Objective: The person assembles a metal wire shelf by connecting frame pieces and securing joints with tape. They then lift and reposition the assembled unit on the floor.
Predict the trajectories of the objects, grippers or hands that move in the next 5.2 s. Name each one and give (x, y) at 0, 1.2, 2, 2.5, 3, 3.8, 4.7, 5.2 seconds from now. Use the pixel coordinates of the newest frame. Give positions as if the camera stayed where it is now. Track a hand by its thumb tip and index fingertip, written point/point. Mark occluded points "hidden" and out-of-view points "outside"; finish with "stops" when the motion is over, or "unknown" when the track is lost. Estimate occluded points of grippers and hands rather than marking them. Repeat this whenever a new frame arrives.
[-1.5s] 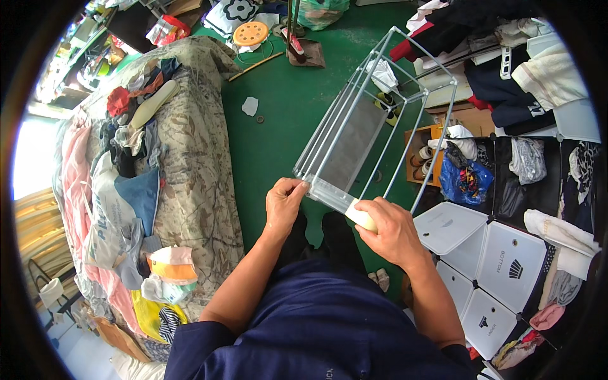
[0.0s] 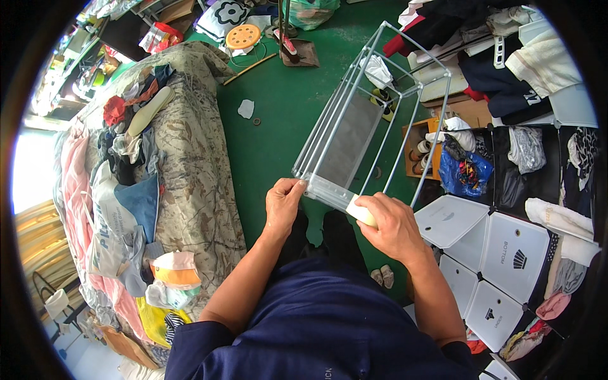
roll of clear packing tape: (362, 211) (361, 211) (362, 210) (364, 216) (386, 222) (432, 236) (416, 231) (407, 227)
grey metal shelf frame: (361, 129) (363, 129) (367, 127) (369, 128) (372, 130) (378, 130) (385, 132) (390, 133)
right hand: (363, 222)/(361, 203) (363, 222)/(361, 204) (364, 223)/(362, 203) (363, 230)/(365, 205) (379, 237)/(382, 211) (428, 237)/(435, 237) (406, 233)/(419, 237) (400, 229)/(410, 233)

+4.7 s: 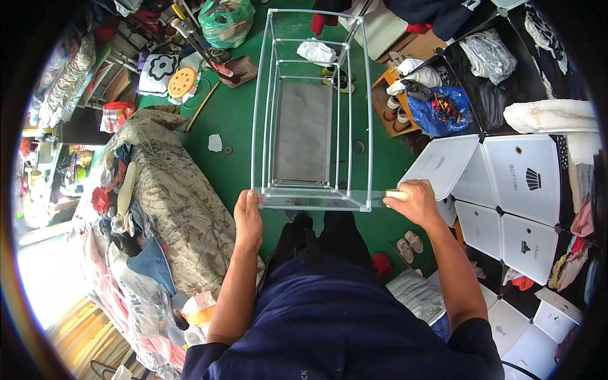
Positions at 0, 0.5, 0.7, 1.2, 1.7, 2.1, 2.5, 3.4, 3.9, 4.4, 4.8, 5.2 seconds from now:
roll of clear packing tape: (397, 196) (387, 195) (381, 195) (353, 193) (346, 197) (347, 198) (344, 200) (345, 203) (342, 205) (326, 204) (313, 203) (296, 199)
grey metal shelf frame: (308, 116) (313, 114) (313, 115) (317, 112) (318, 110) (319, 106) (314, 109) (314, 109) (311, 116) (306, 117) stops
left hand: (251, 191)/(261, 200) (252, 191)/(262, 200) (251, 192)/(262, 200) (252, 192)/(262, 200) (251, 194)/(263, 201) (245, 187)/(261, 195) (275, 182)/(280, 181) (327, 208)/(333, 205) (323, 209)/(328, 206) (311, 209)/(312, 205) (300, 205)/(299, 201) (287, 202)/(284, 194)
right hand: (386, 202)/(403, 201) (380, 200)/(394, 199) (373, 198)/(384, 196) (361, 197)/(363, 190) (357, 197)/(355, 192) (359, 198)/(355, 192) (357, 200)/(351, 194) (378, 193)/(374, 200) (375, 198)/(371, 207) stops

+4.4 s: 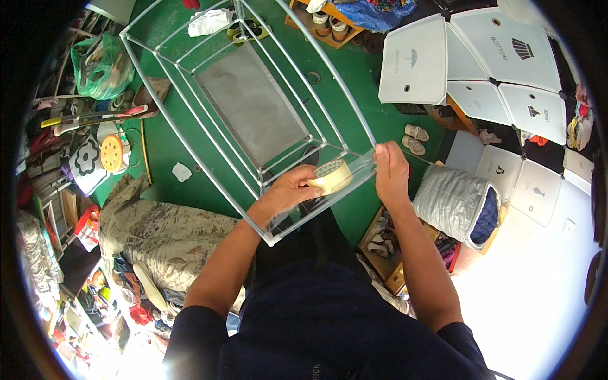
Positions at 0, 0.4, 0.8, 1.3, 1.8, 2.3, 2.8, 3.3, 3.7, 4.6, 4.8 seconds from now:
roll of clear packing tape: (331, 177) (317, 183) (297, 190) (276, 194) (259, 212) (250, 224) (243, 235) (244, 242) (240, 248) (248, 252) (250, 248)
left hand: (320, 192)/(317, 187) (306, 196)/(302, 191) (291, 199)/(283, 193) (267, 210)/(260, 204) (253, 222)/(247, 217) (242, 234)/(239, 231) (236, 249)/(232, 242) (234, 260)/(232, 249) (232, 269)/(228, 254) (238, 272)/(237, 258) (238, 265)/(239, 254)
right hand: (381, 146)/(379, 155) (381, 146)/(379, 154) (385, 143)/(383, 153) (382, 142)/(380, 153) (382, 141)/(378, 152) (381, 141)/(378, 152) (381, 141)/(378, 152) (382, 140)/(378, 152) (382, 140)/(379, 152) (382, 139)/(383, 147) (370, 146)/(374, 138)

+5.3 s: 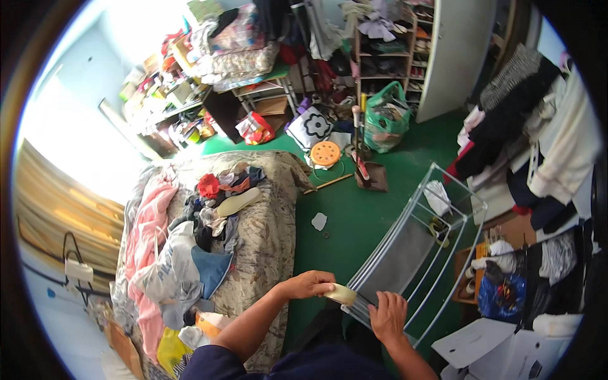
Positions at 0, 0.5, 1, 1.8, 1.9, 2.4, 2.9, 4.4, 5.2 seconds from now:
roll of clear packing tape: (340, 294) (352, 293) (349, 298) (407, 320) (414, 325) (428, 338) (441, 340) (433, 339) (417, 331)
grey metal shelf frame: (415, 256) (386, 262) (386, 262) (406, 275) (408, 274) (408, 271) (414, 270) stops
left hand: (335, 287)/(329, 293) (344, 279)/(345, 278) (356, 311)/(356, 297) (351, 304)/(353, 298) (351, 304)/(354, 299) (344, 301)/(348, 289) (348, 304)/(351, 293) (342, 305)/(345, 300) (344, 304)/(348, 301)
right hand: (368, 309)/(379, 293) (350, 304)/(355, 285) (348, 314)/(354, 291) (403, 334)/(405, 310) (409, 339)/(412, 316) (420, 345)/(422, 333) (434, 344)/(438, 333) (428, 340)/(428, 335) (416, 333)/(417, 329)

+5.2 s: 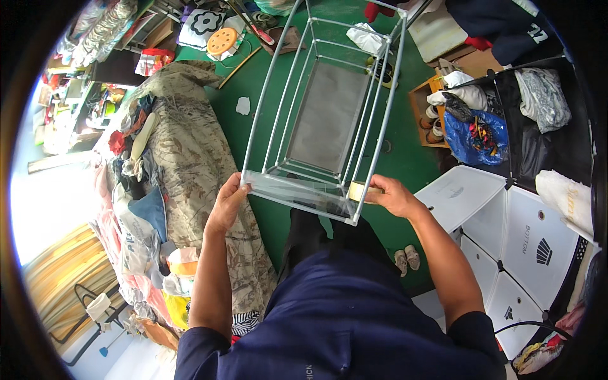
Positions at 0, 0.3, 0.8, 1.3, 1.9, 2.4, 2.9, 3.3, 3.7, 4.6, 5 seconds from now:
roll of clear packing tape: (362, 192) (355, 190) (352, 190) (350, 188) (348, 187) (349, 190) (353, 194) (350, 193) (340, 189) (301, 182) (290, 177)
left hand: (247, 185)/(253, 179) (252, 180)/(254, 178) (265, 181)/(235, 157) (337, 230)/(328, 191) (270, 169)/(273, 150) (293, 163)/(304, 159) (334, 199)/(346, 197) (332, 197)/(340, 193) (322, 197)/(329, 190) (283, 191)/(288, 179) (274, 187)/(277, 175)
right hand: (360, 195)/(364, 190) (359, 195)/(361, 192) (357, 195)/(360, 192) (356, 196)/(360, 191) (354, 196)/(357, 190) (361, 201)/(361, 192) (365, 203)/(367, 192) (378, 199)/(371, 204) (381, 198)/(369, 212) stops

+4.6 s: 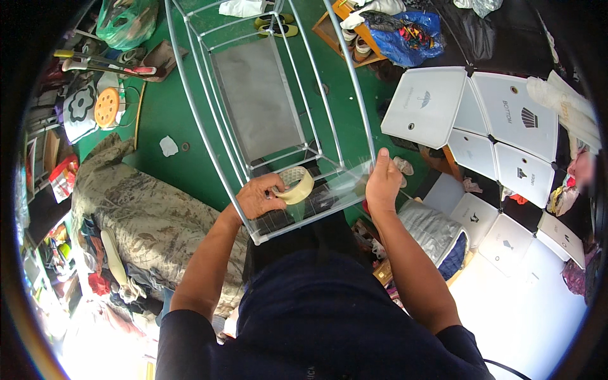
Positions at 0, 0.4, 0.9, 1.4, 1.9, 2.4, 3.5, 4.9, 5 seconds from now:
roll of clear packing tape: (294, 185) (281, 189) (248, 196) (238, 204) (223, 217) (217, 225) (214, 233) (235, 238) (237, 238)
left hand: (285, 206)/(279, 191) (276, 209)/(267, 196) (243, 205)/(239, 198) (232, 218)/(223, 214) (209, 227)/(212, 225) (196, 237)/(204, 232) (195, 248)/(199, 239) (226, 252)/(215, 244) (229, 248)/(218, 242)
right hand: (383, 149)/(373, 171) (381, 149)/(371, 170) (383, 146)/(372, 166) (382, 146)/(371, 166) (382, 146)/(369, 162) (382, 146)/(370, 165) (381, 146)/(372, 168) (339, 189)/(348, 165) (284, 250)/(271, 209)

